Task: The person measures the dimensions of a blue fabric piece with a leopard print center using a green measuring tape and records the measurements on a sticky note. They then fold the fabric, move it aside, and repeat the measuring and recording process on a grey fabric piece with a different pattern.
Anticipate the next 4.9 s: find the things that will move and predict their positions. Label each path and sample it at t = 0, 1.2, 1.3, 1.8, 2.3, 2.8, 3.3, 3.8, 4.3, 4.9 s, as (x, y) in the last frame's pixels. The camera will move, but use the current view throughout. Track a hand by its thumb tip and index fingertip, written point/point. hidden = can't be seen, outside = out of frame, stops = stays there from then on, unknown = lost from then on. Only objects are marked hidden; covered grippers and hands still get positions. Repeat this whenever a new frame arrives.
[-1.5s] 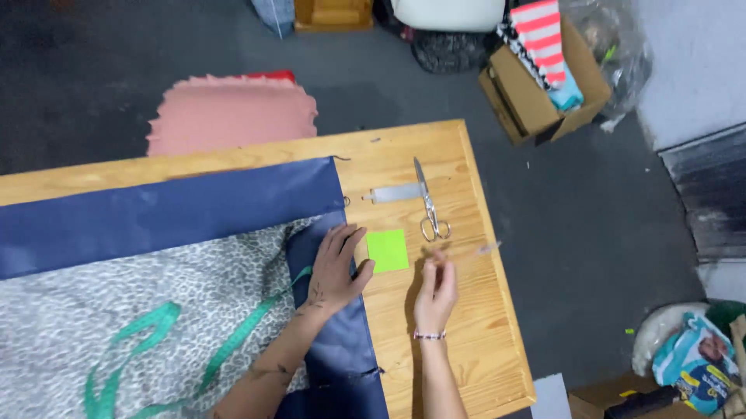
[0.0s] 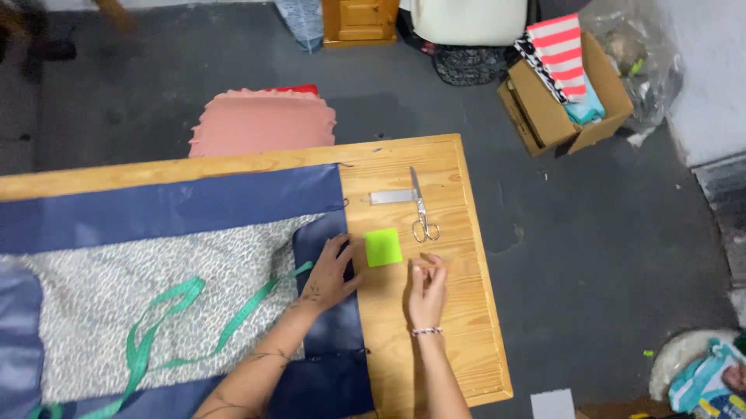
green measuring tape: (175, 320) (134, 412) (189, 395) (457, 313) (428, 301) stops
navy fabric with leopard print center: (175, 297) (175, 297) (175, 297) (228, 273) (206, 281) (244, 280) (258, 279) (258, 281) (283, 275) (143, 376)
left hand: (362, 271)/(363, 245) outside outside outside outside outside outside/(266, 402) (213, 385)/(182, 350) (192, 355)/(161, 344) outside
right hand: (417, 269)/(427, 258) (166, 389)/(178, 359) (216, 383)/(220, 354) (476, 313)/(479, 310) (306, 318)/(328, 284) (280, 320)/(290, 295) (295, 298)/(314, 285) (278, 311)/(304, 275) (305, 294)/(341, 275) (81, 371)/(125, 349)

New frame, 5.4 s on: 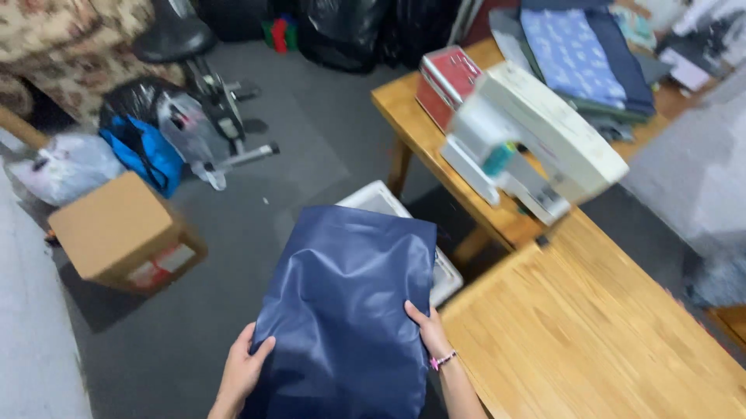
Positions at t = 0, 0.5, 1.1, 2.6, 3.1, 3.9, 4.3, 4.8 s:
navy fabric with leopard print center: (346, 314) (261, 128) (325, 16) (503, 55) (493, 86) (530, 3) stops
navy fabric with blue dog print center: (577, 56) (577, 56) (577, 56) (574, 36) (595, 33) outside outside outside
olive green folded fabric: (583, 107) (583, 107) (583, 107) (583, 107) (583, 107) (571, 110) (590, 82) (609, 19)
left hand: (273, 339)/(269, 325) (210, 162)/(209, 156) (276, 48)/(278, 46) (516, 47)/(544, 42) (579, 13)/(583, 22) outside outside outside
right hand: (407, 302)/(410, 291) (317, 135)/(325, 136) (355, 42)/(362, 48) (469, 101)/(465, 117) (450, 114)/(445, 125) (530, 72)/(509, 85) (568, 36)/(567, 54) outside

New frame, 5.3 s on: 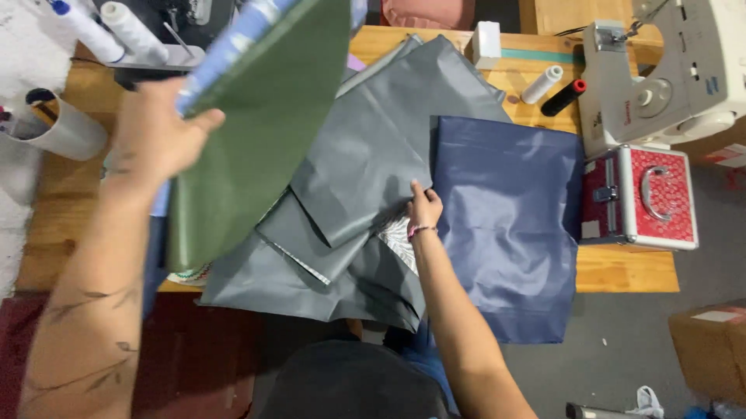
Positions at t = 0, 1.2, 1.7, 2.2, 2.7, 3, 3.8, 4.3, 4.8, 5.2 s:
navy fabric with blue dog print center: (204, 76) (137, 180) (264, 91) (270, 144) (265, 160) (272, 156) (272, 132) (262, 131) (234, 134) (249, 135)
olive green folded fabric: (256, 134) (216, 143) (287, 154) (321, 176) (334, 185) (336, 184) (322, 172) (314, 183) (278, 155) (300, 170)
dark grey fabric with blue and pink print center: (373, 145) (351, 169) (492, 194) (518, 239) (518, 239) (518, 239) (518, 239) (518, 239) (518, 239) (541, 225)
light grey fabric with pink center: (379, 64) (379, 64) (379, 64) (379, 64) (379, 64) (379, 64) (379, 64) (451, 108) (372, 93) (502, 205)
grey folded fabric with white edge: (303, 247) (303, 247) (303, 247) (303, 247) (303, 247) (303, 247) (379, 153) (377, 147) (312, 162) (425, 77)
left hand: (221, 114)/(205, 90) (177, 99)/(153, 97) (255, 137)/(248, 76) (292, 156)/(312, 101) (325, 182)/(341, 171) (330, 186)/(334, 166) (308, 198)/(299, 177) (297, 183)/(302, 169) (261, 161)/(268, 146) (280, 166)/(288, 154)
right hand: (415, 181)/(423, 197) (375, 162)/(391, 154) (555, 207)/(567, 165) (442, 252)/(445, 242) (419, 284)/(439, 298) (384, 255)/(393, 251) (369, 161)/(378, 159) (404, 151)/(396, 160) (349, 90)/(354, 66) (535, 166)/(541, 151)

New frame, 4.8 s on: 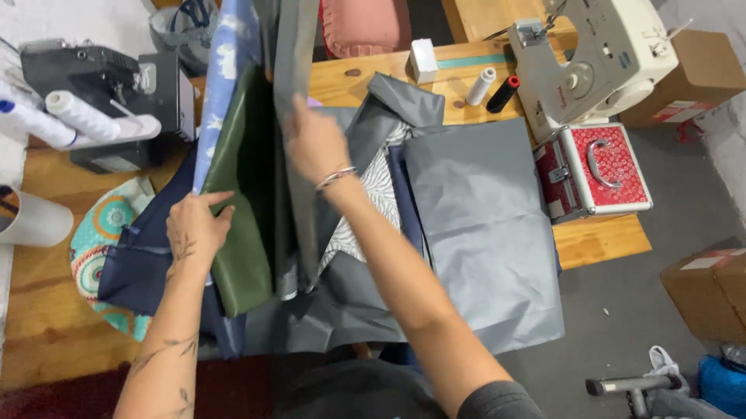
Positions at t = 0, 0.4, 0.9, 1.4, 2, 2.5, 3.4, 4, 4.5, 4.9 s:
navy fabric with blue dog print center: (198, 186) (215, 183) (239, 174) (224, 161) stops
olive green folded fabric: (242, 198) (268, 208) (350, 183) (353, 220) (353, 220) hidden hidden hidden hidden hidden
dark grey fabric with blue and pink print center: (487, 233) (505, 215) (526, 193) (545, 173) outside outside hidden hidden hidden outside
light grey fabric with pink center: (301, 128) (434, 203) (468, 237) (486, 235) outside outside outside outside outside outside
grey folded fabric with white edge: (280, 198) (370, 98) (370, 98) (370, 98) (370, 98) hidden hidden hidden hidden hidden
left hand: (224, 208)/(229, 192) (246, 209)/(251, 195) (361, 244)/(359, 213) (413, 259)/(393, 258) (539, 239)/(544, 239) outside outside/(735, 31) outside outside outside
right hand: (293, 125)/(295, 102) (473, 161)/(478, 146) (518, 238)/(533, 235) (520, 224)/(527, 208) outside outside outside outside outside outside

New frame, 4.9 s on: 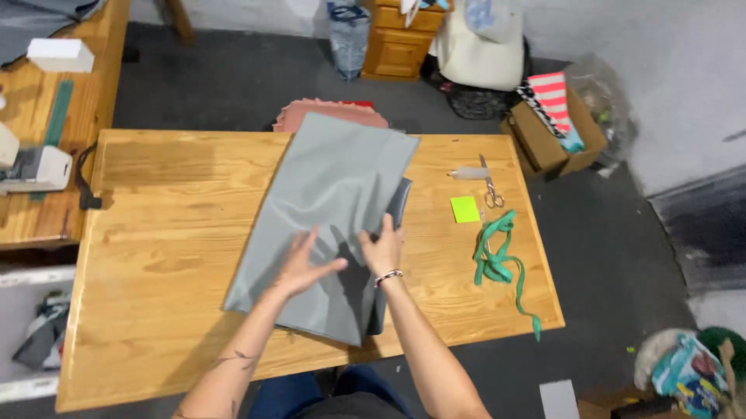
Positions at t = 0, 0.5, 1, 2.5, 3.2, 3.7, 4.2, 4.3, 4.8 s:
green measuring tape: (497, 254) (497, 254) (497, 254) (497, 254) (497, 254) (497, 254) (488, 247) (490, 248) (454, 241)
dark grey fabric with blue and pink print center: (394, 221) (355, 251) (421, 187) (302, 237) (291, 247) stops
light grey fabric with pink center: (321, 227) (296, 208) (288, 236) (193, 258) hidden hidden hidden hidden hidden
left hand: (347, 264)/(317, 231) (325, 244)/(324, 236) (137, 286)/(135, 275) (267, 246)/(273, 243) (165, 299)/(153, 297) (156, 301)/(145, 297) (289, 280)/(290, 273) (343, 288)/(346, 280) (381, 296)/(375, 290)
right hand: (362, 232)/(385, 215) (367, 201)/(364, 206) (407, 198)/(422, 158) (284, 269)/(292, 225) (413, 260)/(416, 254) (413, 259)/(420, 252) (459, 265)/(475, 264) (447, 249)/(464, 248) (383, 304)/(379, 287)

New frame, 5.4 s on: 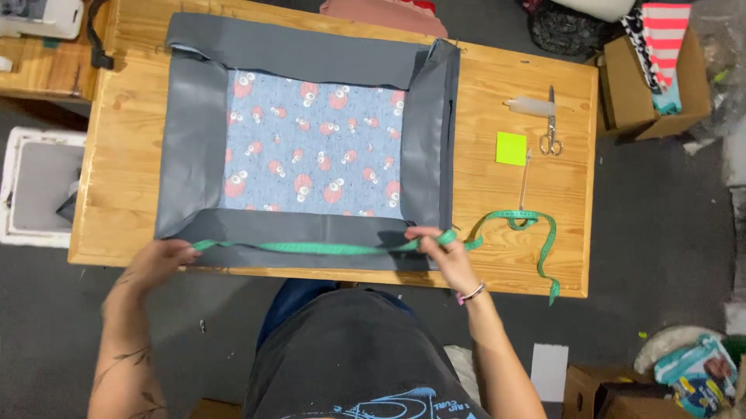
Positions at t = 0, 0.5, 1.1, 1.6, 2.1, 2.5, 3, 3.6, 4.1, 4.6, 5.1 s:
green measuring tape: (373, 249) (354, 245) (339, 246) (339, 235) (335, 232) (317, 254) (255, 74) (191, 69) (184, 107) (216, 88) (173, 70)
left hand: (195, 252)/(198, 258) (167, 232)/(163, 231) (173, 232)/(159, 231) (155, 226)/(149, 227) (152, 224)/(148, 225) (170, 204)/(163, 202) (164, 225)/(163, 223) (169, 255)/(166, 255) (170, 251)/(172, 250) (170, 248)/(163, 239) (212, 200)/(213, 209)
right hand: (422, 239)/(410, 232) (457, 245)/(463, 241) (468, 246)/(478, 244) (457, 232)/(462, 235) (462, 230)/(466, 233) (405, 193)/(402, 191) (211, 171)/(220, 127) (208, 37)/(216, 33) (204, 11)/(194, 3) (207, 7)/(196, 1) (201, 14)/(194, 6)

